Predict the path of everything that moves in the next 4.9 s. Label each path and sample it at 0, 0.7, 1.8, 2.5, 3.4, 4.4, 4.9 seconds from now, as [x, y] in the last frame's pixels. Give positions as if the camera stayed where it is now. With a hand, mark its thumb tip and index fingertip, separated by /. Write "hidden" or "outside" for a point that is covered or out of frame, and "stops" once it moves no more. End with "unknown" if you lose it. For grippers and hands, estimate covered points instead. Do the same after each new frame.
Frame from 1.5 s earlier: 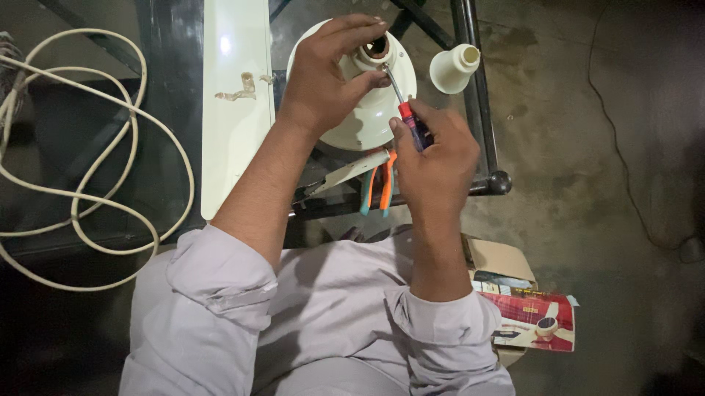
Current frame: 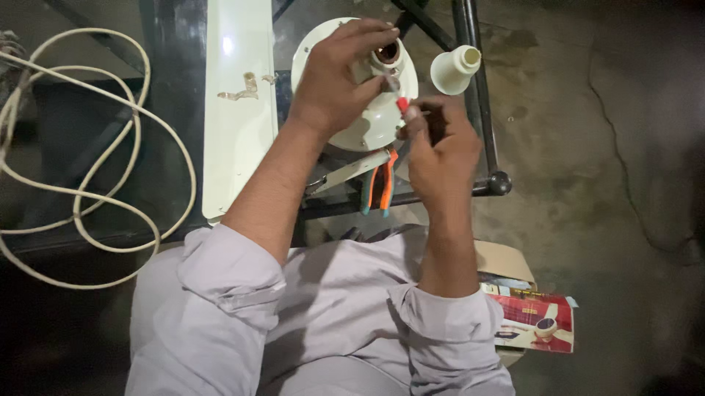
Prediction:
right hand: [409, 109]/[412, 101] [406, 127]/[420, 102] [399, 128]/[413, 107] [404, 133]/[428, 111] [401, 122]/[415, 113] [406, 133]/[423, 106] [406, 131]/[420, 106]

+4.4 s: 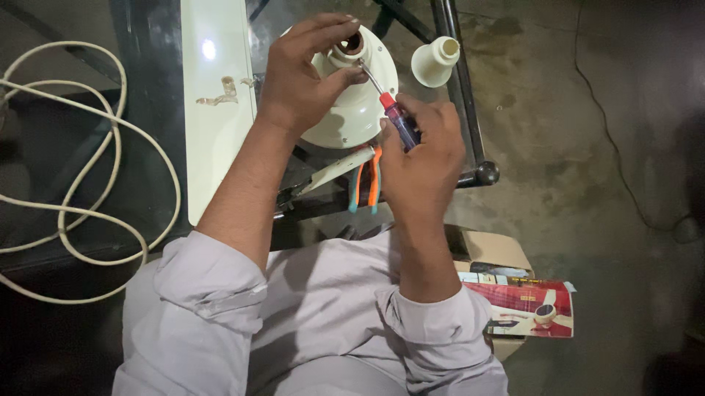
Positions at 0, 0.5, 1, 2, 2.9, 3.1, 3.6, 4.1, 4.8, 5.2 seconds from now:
screwdriver with red and purple handle: [389, 103] [387, 102] [385, 102] [390, 102] [397, 99] [421, 89] [423, 112] [404, 113] [409, 132] [414, 151]
white metal fan downrod: [331, 172] [331, 172] [331, 172] [331, 172] [331, 172] [331, 172] [331, 172] [333, 177] [361, 149] [408, 15]
left hand: [362, 79]/[357, 27] [362, 77]/[358, 27] [361, 78]/[357, 26] [363, 80]/[360, 27] [364, 75]/[353, 20] [364, 78]/[354, 23] [356, 89]/[317, 14] [313, 206]/[304, 177] [369, 148]/[339, 100] [372, 72]/[353, 6]
right hand: [385, 127]/[400, 98] [386, 125]/[398, 98] [388, 116]/[401, 98] [399, 106]/[403, 109] [415, 102]/[411, 103] [437, 98]/[430, 95] [422, 127]/[431, 113] [401, 133]/[415, 114] [376, 153]/[374, 120] [396, 7]/outside

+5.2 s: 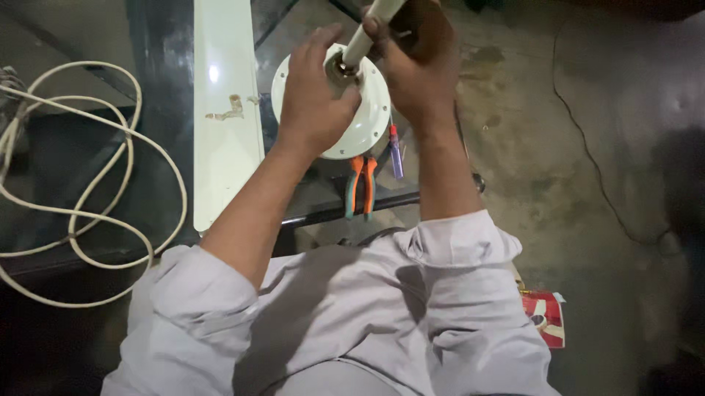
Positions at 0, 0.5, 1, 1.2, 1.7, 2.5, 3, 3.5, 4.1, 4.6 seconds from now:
white metal fan downrod: [374, 22] [368, 13] [365, 14] [363, 16] [360, 20] [363, 18] [360, 18] [359, 18] [357, 20] [361, 24]
left hand: [353, 77]/[334, 22] [363, 78]/[347, 49] [362, 80]/[347, 51] [361, 77]/[344, 51] [363, 76]/[347, 50] [362, 78]/[346, 54] [356, 79]/[343, 52] [358, 76]/[347, 48] stops
right hand: [367, 19]/[380, 7] [354, 28]/[369, 5] [344, 23]/[370, 3] [338, 22]/[370, 2] [334, 34]/[365, 19] [330, 42]/[353, 11] [324, 28]/[359, 9] [330, 30]/[363, 17] [333, 35]/[359, 23] [338, 40]/[365, 25]

